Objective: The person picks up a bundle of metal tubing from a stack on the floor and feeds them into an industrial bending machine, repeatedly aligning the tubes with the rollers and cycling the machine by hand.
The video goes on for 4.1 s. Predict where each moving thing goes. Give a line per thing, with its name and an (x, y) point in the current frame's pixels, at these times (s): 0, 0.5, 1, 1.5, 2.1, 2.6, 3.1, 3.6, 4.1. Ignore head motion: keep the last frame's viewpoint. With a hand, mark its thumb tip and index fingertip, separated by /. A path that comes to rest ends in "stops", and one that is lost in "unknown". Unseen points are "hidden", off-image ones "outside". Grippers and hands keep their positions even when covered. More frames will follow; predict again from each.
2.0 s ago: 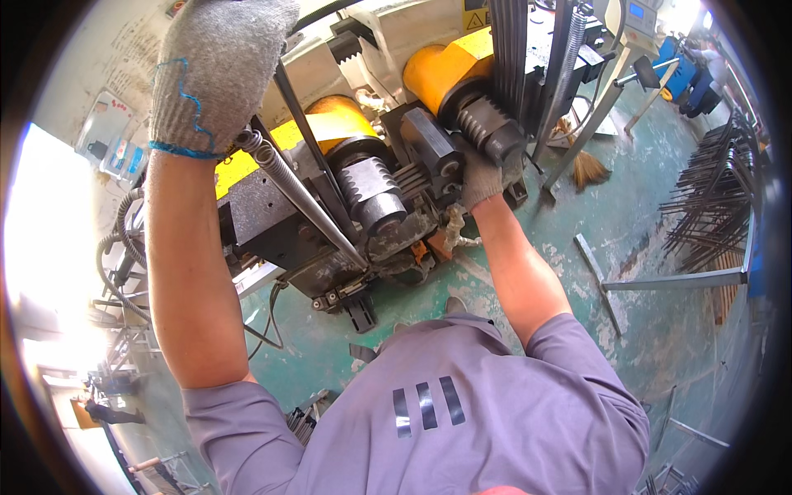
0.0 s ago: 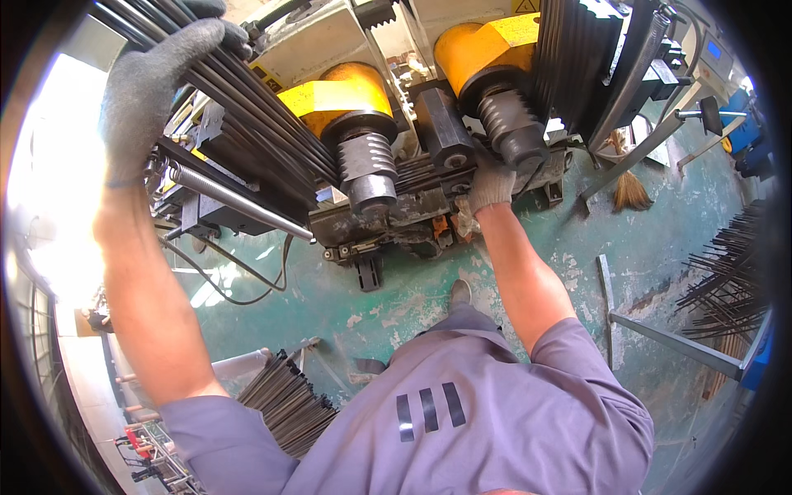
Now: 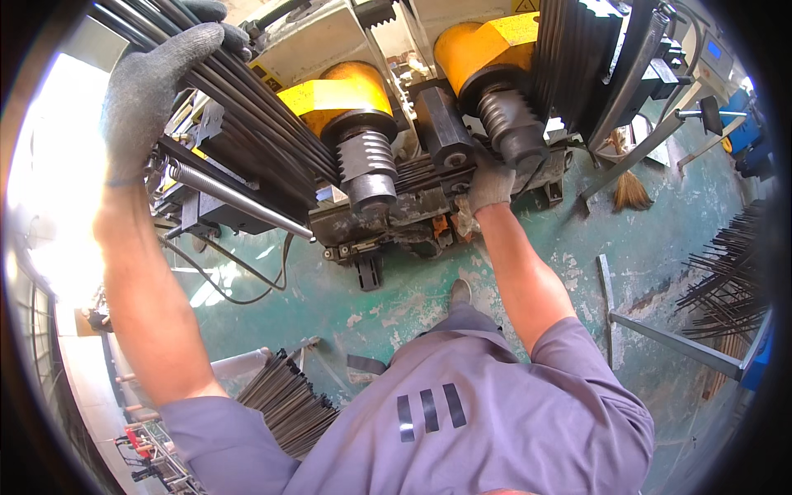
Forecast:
bundle of dark metal tubes: (423, 173) (506, 261) (694, 404) (747, 340) hidden hidden hidden hidden hidden
left hand: (209, 43)/(219, 26) (142, 243)/(151, 187) (534, 373)/(541, 341) (650, 370)/(651, 357) (543, 402)/(541, 395) (301, 486)/(294, 484) (276, 477)/(270, 481) (276, 484)/(269, 484) (279, 483)/(271, 484)
right hand: (469, 144)/(475, 136) (515, 213)/(515, 207) (703, 374)/(699, 375) unknown

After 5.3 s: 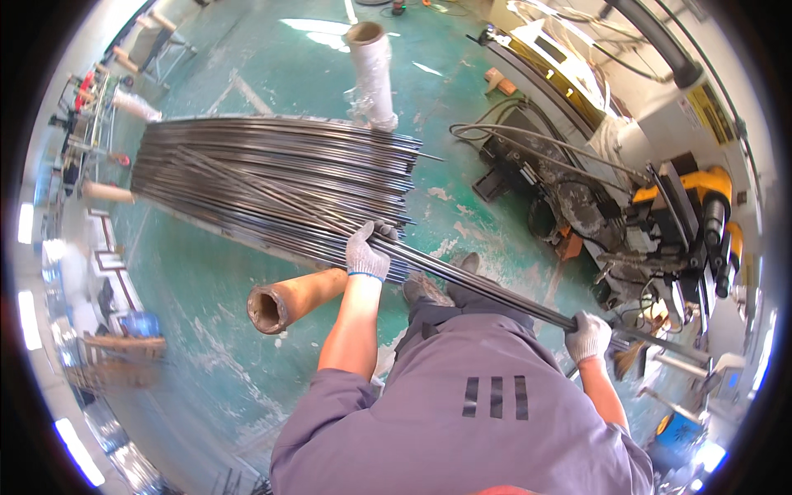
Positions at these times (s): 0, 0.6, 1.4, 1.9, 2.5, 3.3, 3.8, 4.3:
bundle of dark metal tubes: (398, 251) (585, 246) (669, 205) (667, 203) (671, 203) (666, 202) (624, 157) (618, 153)
left hand: (369, 222)/(375, 224) (530, 150)/(530, 144) (575, 63)/(576, 69) (616, 99)/(619, 105) (629, 113)/(632, 121) (637, 128)/(636, 133) (511, 20)/(525, 27) (472, 0)/(473, 1)
right hand: (576, 325)/(579, 323) (635, 307)/(632, 296) (698, 266)/(693, 265) (673, 244)/(675, 242) (688, 252)/(682, 246) (651, 263)/(644, 262) (584, 308)/(579, 311) (570, 296)/(566, 299)

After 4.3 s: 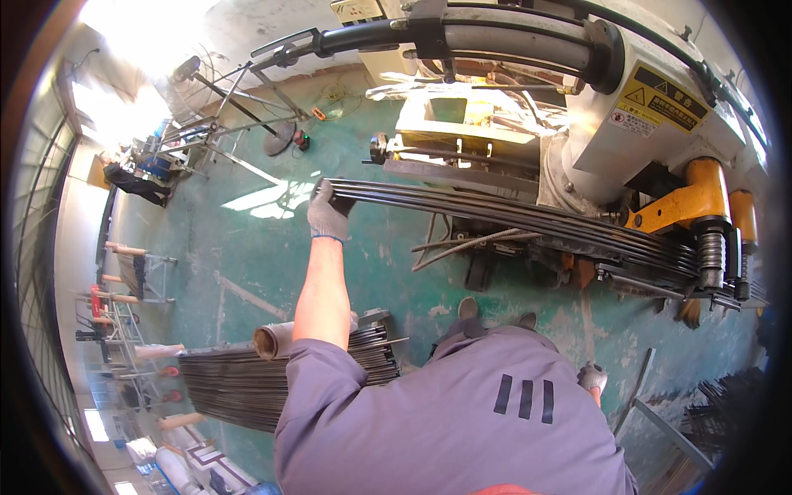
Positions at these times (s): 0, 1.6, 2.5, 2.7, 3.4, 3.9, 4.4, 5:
bundle of dark metal tubes: (569, 228) (602, 276) (638, 241) (653, 243) (723, 274) (724, 278) (731, 284) (735, 285)
left hand: (323, 183)/(326, 177) (512, 266)/(516, 257) (555, 245)/(563, 235) (551, 235)/(562, 236) (647, 136)/(623, 126) unknown
right hand: (589, 361)/(587, 363) (615, 339)/(618, 334) (668, 318)/(664, 315) (702, 293)/(699, 288) (725, 276)/(720, 265) (723, 256)/(720, 248) stops

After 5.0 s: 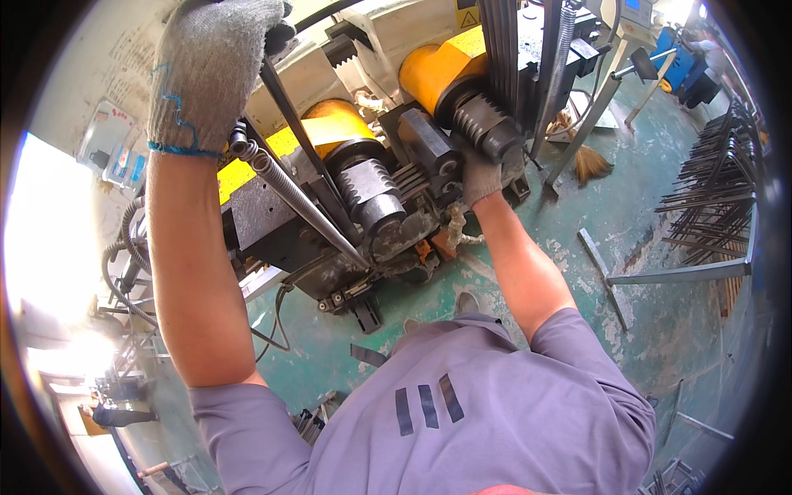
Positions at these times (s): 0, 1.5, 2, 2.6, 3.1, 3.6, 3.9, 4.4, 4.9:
bundle of dark metal tubes: (415, 183) (417, 187) (423, 183) (438, 188) (617, 280) (746, 295) (747, 236) hidden hidden
left hand: outside (244, 70)/(242, 45) (234, 82)/(237, 44) (210, 87)/(206, 57) (456, 345)/(436, 315) (609, 309)/(612, 299) (661, 294)/(659, 282) (603, 330)/(594, 324) outside
right hand: (455, 137)/(462, 126) (452, 154)/(453, 146) (447, 155)/(453, 147) (452, 155)/(454, 148) (606, 249)/(607, 246) (749, 281)/(752, 281) (752, 249)/(752, 249) (731, 230)/(734, 225) (559, 294)/(558, 283)

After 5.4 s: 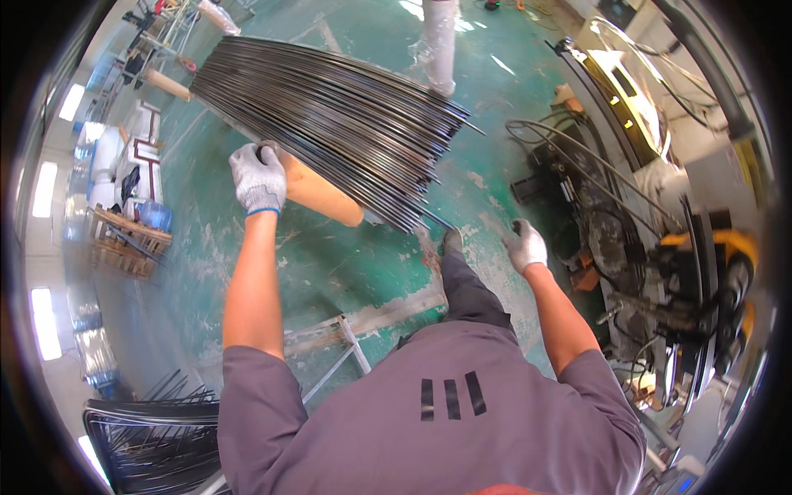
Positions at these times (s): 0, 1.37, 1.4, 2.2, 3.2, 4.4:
bundle of dark metal tubes: hidden (343, 123) (344, 122) (409, 205) (655, 261) (690, 258)
left hand: (266, 149)/(262, 150) (266, 155)/(263, 153) (267, 155)/(263, 152) (391, 168)/(396, 174) (659, 118)/(655, 112) (670, 134)/(675, 145)
right hand: (507, 238)/(517, 224) (394, 157)/(407, 153) (395, 156)/(409, 150) (554, 351)/(564, 353) (650, 351)/(651, 345) (680, 312)/(679, 310)

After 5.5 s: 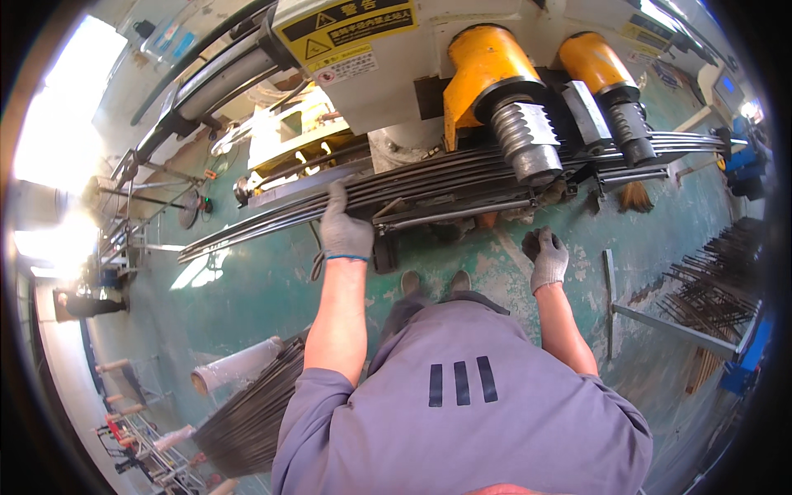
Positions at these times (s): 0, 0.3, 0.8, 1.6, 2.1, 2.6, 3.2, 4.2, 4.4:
bundle of dark metal tubes: (458, 173) (418, 182) (384, 190) (382, 193) (428, 187) (473, 214) (469, 174) (543, 147) (550, 146)
left hand: (333, 185)/(346, 177) (292, 209)/(311, 193) (185, 256)/(192, 247) (191, 251)/(192, 243) (177, 261)/(189, 247) (349, 245)/(341, 234) (364, 230)/(361, 213) (259, 182)/(272, 169) (217, 128)/(239, 115)
right hand: (546, 226)/(538, 230) (537, 237)/(532, 242) (532, 303)/(526, 311) (509, 287)/(508, 291) (500, 284)/(500, 288) (536, 254)/(539, 247) (534, 264)/(534, 272) (587, 153)/(578, 146) (584, 144)/(574, 139)

